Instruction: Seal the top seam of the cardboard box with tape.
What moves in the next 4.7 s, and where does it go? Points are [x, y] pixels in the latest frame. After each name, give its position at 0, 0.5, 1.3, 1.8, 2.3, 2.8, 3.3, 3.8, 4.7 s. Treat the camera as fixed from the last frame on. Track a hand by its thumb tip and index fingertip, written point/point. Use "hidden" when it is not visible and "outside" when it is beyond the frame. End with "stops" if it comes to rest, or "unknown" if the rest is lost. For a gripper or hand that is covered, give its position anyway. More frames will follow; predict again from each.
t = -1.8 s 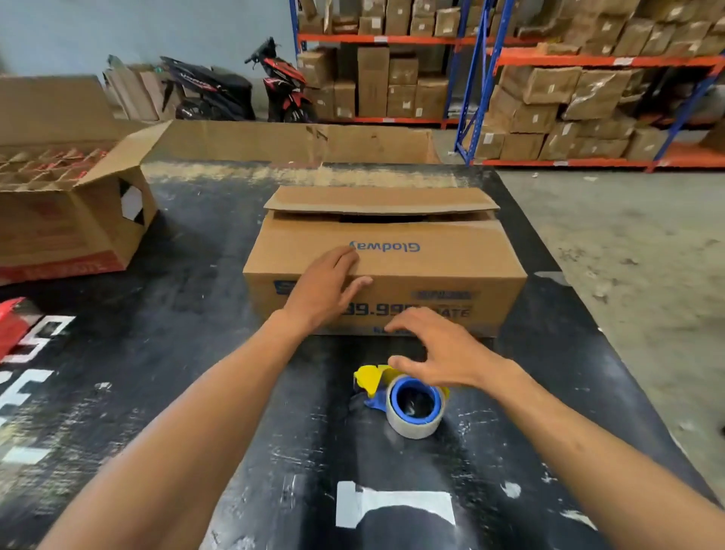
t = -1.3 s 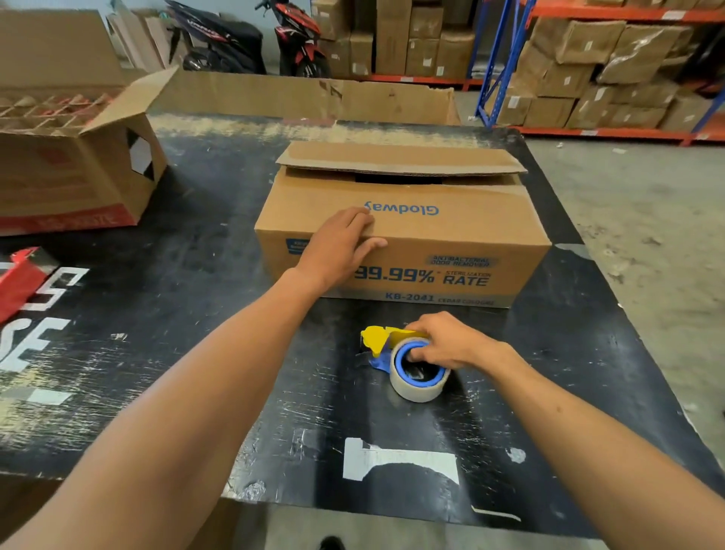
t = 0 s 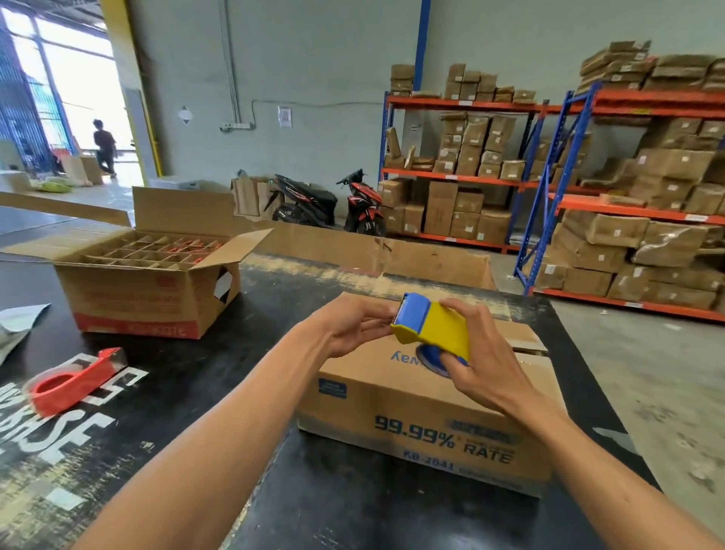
brown Glodway cardboard box: [431, 391] [431, 391] [431, 391] [431, 391] [432, 386] [432, 391] [442, 398] stops
yellow and blue tape dispenser: [436, 332] [394, 294] [366, 302] [363, 308] [364, 308] [364, 307] [423, 323] [427, 323] [501, 341]
left hand: [393, 316]/[400, 311] [343, 291]/[347, 283] [316, 314]/[315, 304] [314, 323]/[315, 317] [325, 314]/[325, 312] [343, 328]/[337, 315] [358, 330]/[350, 307] [397, 353]/[387, 322] [449, 366]/[440, 330]
right hand: [441, 352]/[443, 301] [391, 297]/[386, 269] [361, 306]/[354, 293] [353, 310]/[348, 299] [352, 310]/[347, 299] [354, 306]/[347, 299] [412, 321]/[403, 313] [412, 325]/[404, 313] [485, 346]/[473, 335]

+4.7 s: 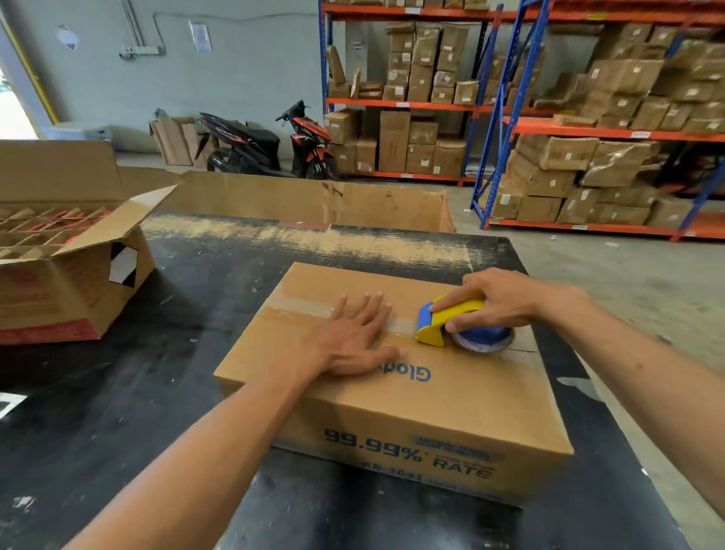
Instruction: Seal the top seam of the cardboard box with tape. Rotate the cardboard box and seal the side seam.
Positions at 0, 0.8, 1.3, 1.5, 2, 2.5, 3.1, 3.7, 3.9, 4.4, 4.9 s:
brown Glodway cardboard box: [397, 376] [360, 371] [355, 366] [349, 364] [351, 365] [352, 364] [367, 349] [364, 358] [361, 360] [350, 377] [333, 395]
yellow and blue tape dispenser: [464, 323] [455, 326] [530, 344] [534, 342] [605, 363] [564, 379] [609, 357] [491, 352] [470, 364] [462, 438] [364, 505]
left hand: [403, 353]/[391, 304] [386, 361]/[379, 311] [419, 360]/[407, 300] [492, 390]/[464, 323] [490, 389]/[461, 324] [531, 339]/[472, 312] [485, 369]/[486, 326] [400, 406]/[408, 353] [395, 417]/[408, 362] [379, 393]/[382, 355] [273, 431]/[296, 430]
right hand: [444, 325]/[429, 310] [432, 325]/[419, 302] [514, 345]/[493, 321] [515, 347]/[495, 318] [594, 368]/[565, 336] [549, 393]/[528, 364] [587, 353]/[582, 324] [485, 343]/[476, 306] [468, 352]/[460, 314] [448, 437]/[451, 374] [352, 545]/[345, 463]

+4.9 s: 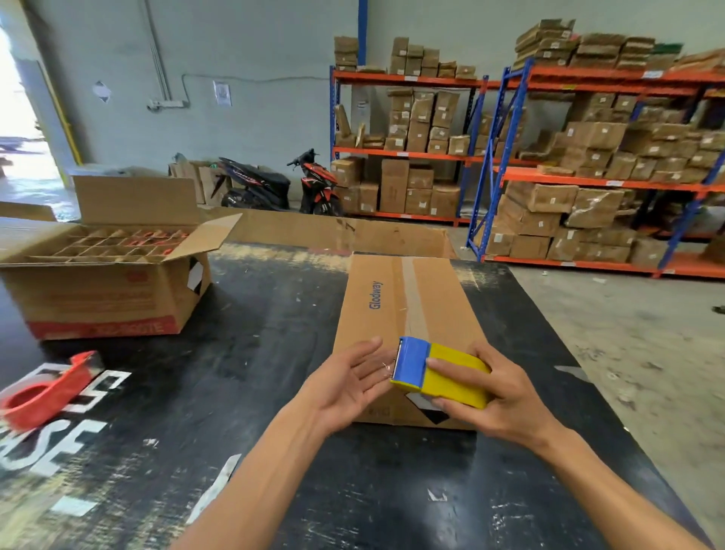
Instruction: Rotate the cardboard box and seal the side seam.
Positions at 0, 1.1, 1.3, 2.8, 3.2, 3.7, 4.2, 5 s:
brown Glodway cardboard box: [408, 335] [408, 335] [408, 335] [419, 327] [413, 326] [412, 326] [421, 325] [425, 325]
yellow and blue tape dispenser: [444, 375] [398, 345] [396, 345] [473, 346] [471, 342] [510, 347] [520, 350] [537, 360]
left hand: [384, 341]/[392, 348] [329, 354]/[318, 331] [330, 358]/[309, 335] [365, 353]/[367, 325] [410, 362]/[408, 338] [404, 365]/[403, 338] [460, 363]/[461, 331] [459, 364]/[456, 336]
right hand: [438, 398]/[431, 354] [395, 363]/[373, 339] [390, 360]/[369, 339] [474, 360]/[447, 342] [473, 358]/[445, 339] [509, 367]/[481, 344] [525, 367]/[493, 344] [546, 382]/[518, 357]

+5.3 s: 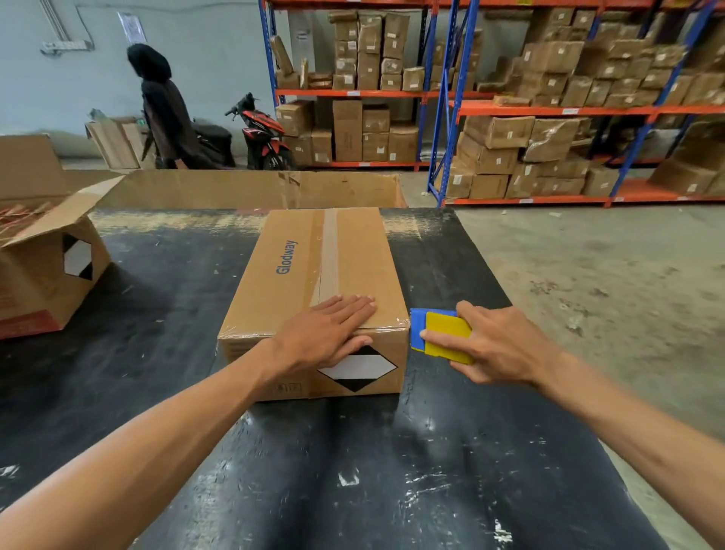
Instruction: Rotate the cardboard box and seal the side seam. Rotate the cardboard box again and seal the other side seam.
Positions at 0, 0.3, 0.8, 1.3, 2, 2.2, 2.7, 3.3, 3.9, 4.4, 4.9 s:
brown Glodway cardboard box: [319, 301] [316, 302] [317, 302] [311, 309] [293, 308] [296, 307] [356, 300] [361, 302] [352, 309] stops
yellow and blue tape dispenser: [445, 336] [471, 339] [455, 308] [449, 282] [446, 272] [445, 268] [417, 283] [405, 297] [407, 284] [375, 309] [373, 314]
left hand: [369, 335]/[370, 302] [409, 336]/[394, 293] [414, 310]/[392, 295] [327, 348]/[330, 302] [320, 286]/[305, 282] [434, 314]/[378, 281] [343, 344]/[353, 289] [365, 335]/[372, 303] [298, 267]/[337, 283] [317, 290]/[327, 289] [261, 323]/[251, 309]
right hand: [454, 362]/[432, 338] [488, 378]/[465, 350] [464, 351]/[448, 320] [436, 299]/[424, 270] [430, 270]/[429, 237] [432, 264]/[431, 233] [408, 279]/[402, 246] [396, 294]/[388, 263] [401, 299]/[400, 252] [372, 339]/[359, 289] [375, 345]/[349, 309]

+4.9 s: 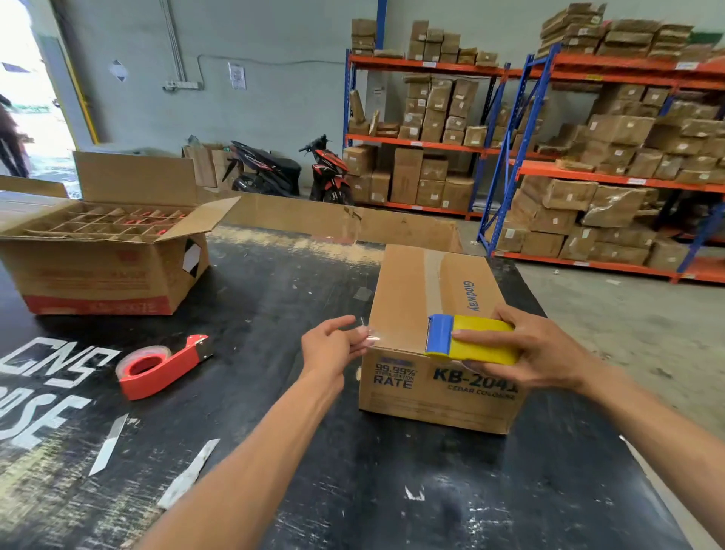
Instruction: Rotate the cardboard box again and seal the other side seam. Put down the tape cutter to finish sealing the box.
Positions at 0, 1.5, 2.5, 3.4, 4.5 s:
brown Glodway cardboard box: [439, 337] [438, 329] [443, 327] [443, 327] [429, 325]
yellow and blue tape dispenser: [473, 339] [451, 345] [513, 357] [575, 373] [548, 436]
left hand: [363, 333]/[355, 320] [396, 353]/[402, 325] [470, 360]/[468, 326] [464, 358]/[461, 329] [515, 355]/[492, 325]
right hand: [473, 366]/[451, 332] [453, 365]/[424, 341] [518, 377]/[488, 351] [585, 401]/[556, 376] [537, 427]/[525, 400]

